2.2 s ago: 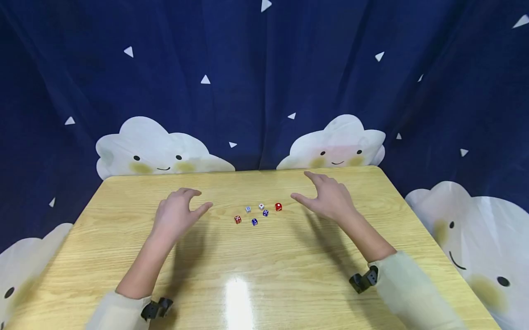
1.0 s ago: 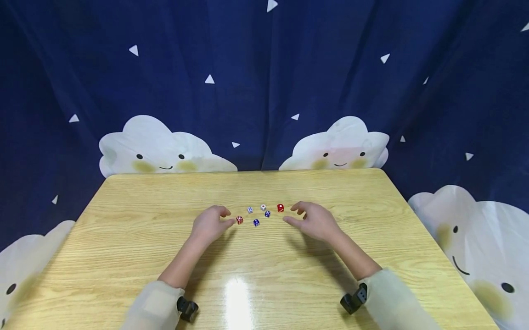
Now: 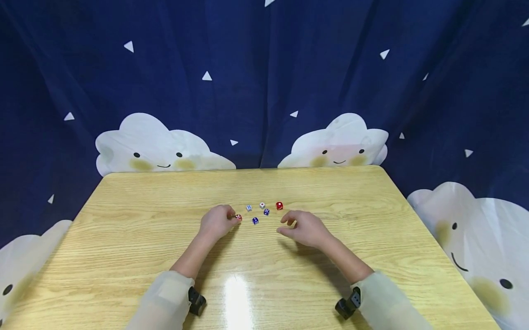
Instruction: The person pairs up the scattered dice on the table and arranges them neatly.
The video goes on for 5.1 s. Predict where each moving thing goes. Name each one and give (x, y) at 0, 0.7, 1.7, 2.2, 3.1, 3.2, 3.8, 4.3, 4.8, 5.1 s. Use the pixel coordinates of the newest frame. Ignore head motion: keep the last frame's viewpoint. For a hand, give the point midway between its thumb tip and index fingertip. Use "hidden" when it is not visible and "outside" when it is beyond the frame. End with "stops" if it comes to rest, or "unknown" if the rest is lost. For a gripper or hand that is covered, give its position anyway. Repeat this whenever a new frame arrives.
red die: (238, 217) (236, 219) (244, 232) (249, 238) (256, 243) stops
left hand: (240, 218) (239, 221) (247, 231) (252, 239) (260, 244) stops
right hand: (282, 227) (275, 230) (271, 231) (268, 234) (261, 239) (261, 240) (262, 243) (264, 238) (279, 222) (285, 213)

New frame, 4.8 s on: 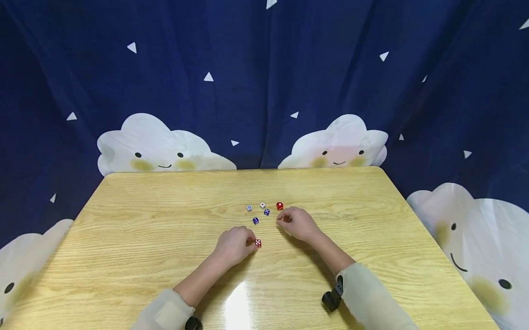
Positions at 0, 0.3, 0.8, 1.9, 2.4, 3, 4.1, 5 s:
red die: (279, 206) (279, 206) (279, 205) (281, 210) (280, 214) (278, 223) (270, 240) (264, 242)
right hand: (279, 222) (286, 213) (284, 205) (283, 210) (282, 215) (280, 223) (273, 240) (268, 243)

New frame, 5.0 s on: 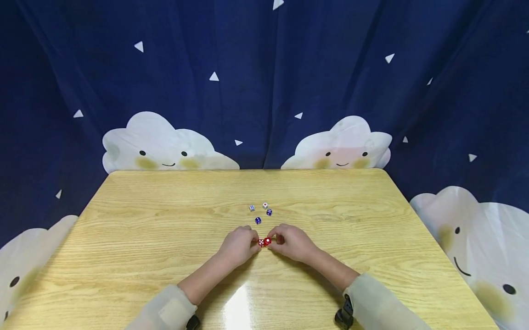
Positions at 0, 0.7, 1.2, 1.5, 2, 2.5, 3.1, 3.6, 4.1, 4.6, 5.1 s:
blue die: (258, 220) (258, 220) (258, 220) (258, 220) (256, 221) (257, 227) stops
left hand: (261, 246) (257, 229) (258, 221) (259, 221) (257, 223) (258, 229) stops
right hand: (271, 243) (271, 243) (270, 243) (270, 244) (271, 244) (271, 243) (272, 243) (277, 240) (279, 226) (277, 215) (272, 213)

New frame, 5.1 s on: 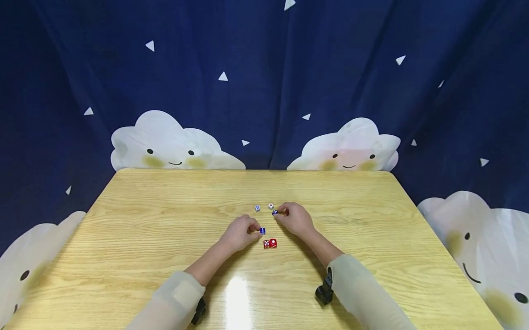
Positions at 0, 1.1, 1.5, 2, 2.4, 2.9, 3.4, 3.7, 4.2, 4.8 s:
blue die: (274, 213) (278, 218) (276, 224) (276, 228) (274, 231) (271, 231) stops
left hand: (262, 233) (263, 233) (263, 233) (264, 234) (264, 233) (264, 233) (264, 234) (264, 234) (263, 232) (255, 214)
right hand: (278, 214) (280, 219) (279, 226) (279, 230) (277, 231) (274, 232) stops

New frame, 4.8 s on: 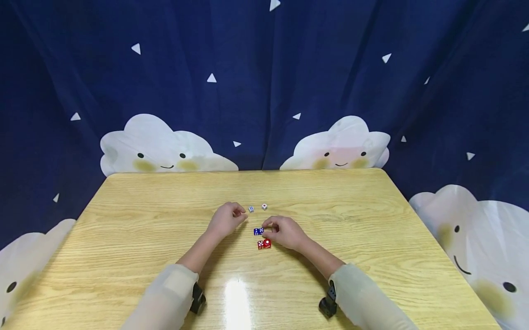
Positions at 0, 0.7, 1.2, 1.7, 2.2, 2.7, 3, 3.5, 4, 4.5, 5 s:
white die: (251, 209) (251, 209) (251, 210) (252, 213) (254, 219) stops
left hand: (248, 215) (254, 209) (254, 210) (255, 214) (257, 221) stops
right hand: (264, 231) (265, 232) (265, 232) (265, 232) (265, 231) (265, 231) (266, 231) (272, 223) (272, 213) (268, 207) (267, 207)

